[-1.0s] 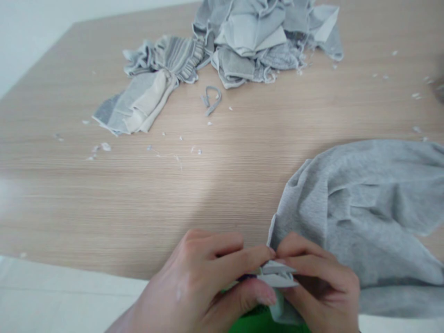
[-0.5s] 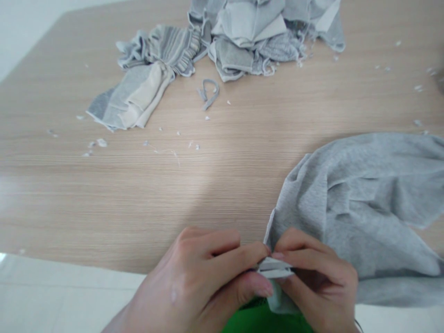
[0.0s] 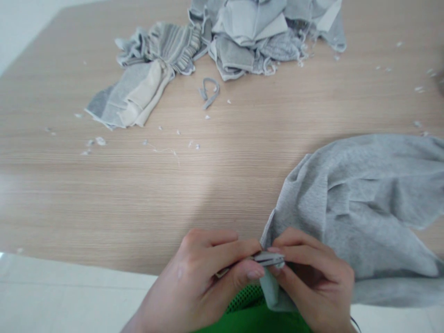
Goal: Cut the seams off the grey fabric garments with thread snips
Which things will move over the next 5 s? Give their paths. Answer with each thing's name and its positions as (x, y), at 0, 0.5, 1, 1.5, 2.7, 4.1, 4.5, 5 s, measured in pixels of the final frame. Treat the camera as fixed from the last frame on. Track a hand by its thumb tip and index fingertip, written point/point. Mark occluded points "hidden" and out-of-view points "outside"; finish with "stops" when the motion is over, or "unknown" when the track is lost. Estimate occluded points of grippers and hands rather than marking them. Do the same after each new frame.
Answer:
purple thread snips: (253, 261) (241, 243) (242, 256) (250, 251) (254, 256) (252, 253) (242, 256) (249, 253)
grey fabric garment: (357, 213) (357, 213) (355, 213) (352, 211) (350, 208) (349, 206) stops
left hand: (261, 268)/(268, 258) (251, 245)/(261, 243) (254, 268)/(259, 238) (257, 262)/(262, 236) (260, 271)/(257, 246) (256, 265)/(257, 243) (252, 265)/(252, 238) (258, 267)/(256, 238)
right hand: (270, 261)/(266, 259) (266, 250)/(263, 254) stops

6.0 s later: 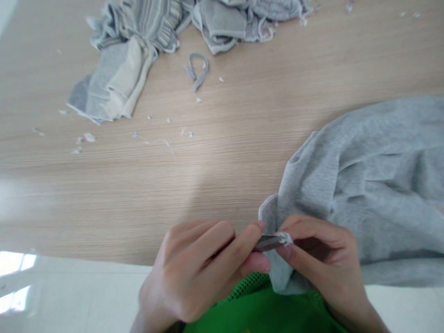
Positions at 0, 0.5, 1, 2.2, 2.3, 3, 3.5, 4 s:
purple thread snips: (257, 244) (257, 242) (258, 242) (257, 241) (257, 241) (257, 236) (250, 226) hidden
grey fabric garment: (364, 187) (364, 186) (363, 186) (364, 185) (365, 185) (366, 187) (374, 194) hidden
left hand: (265, 260)/(259, 231) (267, 261)/(261, 229) (263, 255)/(261, 228) (266, 258)/(260, 228) (267, 258)/(260, 228) (262, 247)/(262, 227) (275, 257)/(268, 216) unknown
right hand: (274, 246)/(277, 254) (275, 248)/(277, 251) (275, 246)/(279, 251) (275, 246)/(278, 251) (275, 246)/(279, 251) (276, 245)/(279, 252) (271, 234)/(261, 243) (331, 242)/(321, 234)

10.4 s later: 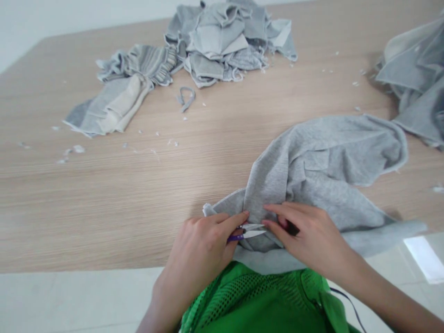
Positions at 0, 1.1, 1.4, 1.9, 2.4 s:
grey fabric garment: (312, 185) (302, 195) (298, 200) (296, 200) (288, 186)
right hand: (265, 222)/(261, 212) (267, 152)/(268, 157) (169, 94)/(193, 109) (165, 121)/(170, 117) (262, 242)/(259, 250)

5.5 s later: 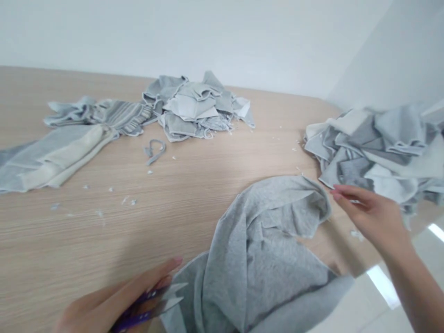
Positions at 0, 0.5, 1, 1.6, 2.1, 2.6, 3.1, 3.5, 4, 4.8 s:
purple thread snips: hidden hidden (275, 174) (294, 188) (281, 172) (269, 159) (276, 172) (270, 157) (276, 152) (273, 152)
grey fabric garment: hidden (257, 240) (266, 212) (304, 196) (277, 189) (285, 199) (292, 202) (282, 196) (286, 184) (274, 183)
right hand: (336, 197)/(333, 189) (305, 179)/(307, 177) (305, 178)/(301, 180) (329, 176)/(317, 177) (300, 185)/(293, 189) (343, 177)/(335, 183) (347, 182)/(344, 190) (332, 180)/(327, 176) (334, 176)/(338, 160) (294, 173)/(287, 173)

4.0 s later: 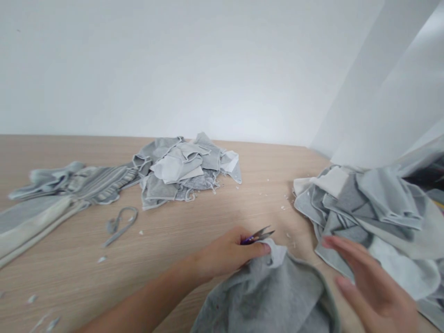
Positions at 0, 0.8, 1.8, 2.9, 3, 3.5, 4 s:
purple thread snips: (255, 238) (250, 242) (251, 243) (278, 261) (279, 262) (282, 261) (280, 258)
grey fabric garment: (267, 298) (254, 291) (260, 309) (276, 319) (276, 320) (270, 326) (267, 327)
left hand: (269, 250)/(250, 263) (270, 256)/(247, 265) (271, 249)/(274, 229) (282, 271)/(287, 251) (281, 272)/(287, 248) (281, 274)/(285, 251) (278, 266)/(283, 247)
right hand: (332, 271)/(332, 242) (281, 265)/(273, 261) (291, 267)/(289, 257) (296, 266)/(293, 259) (296, 266)/(293, 259) stops

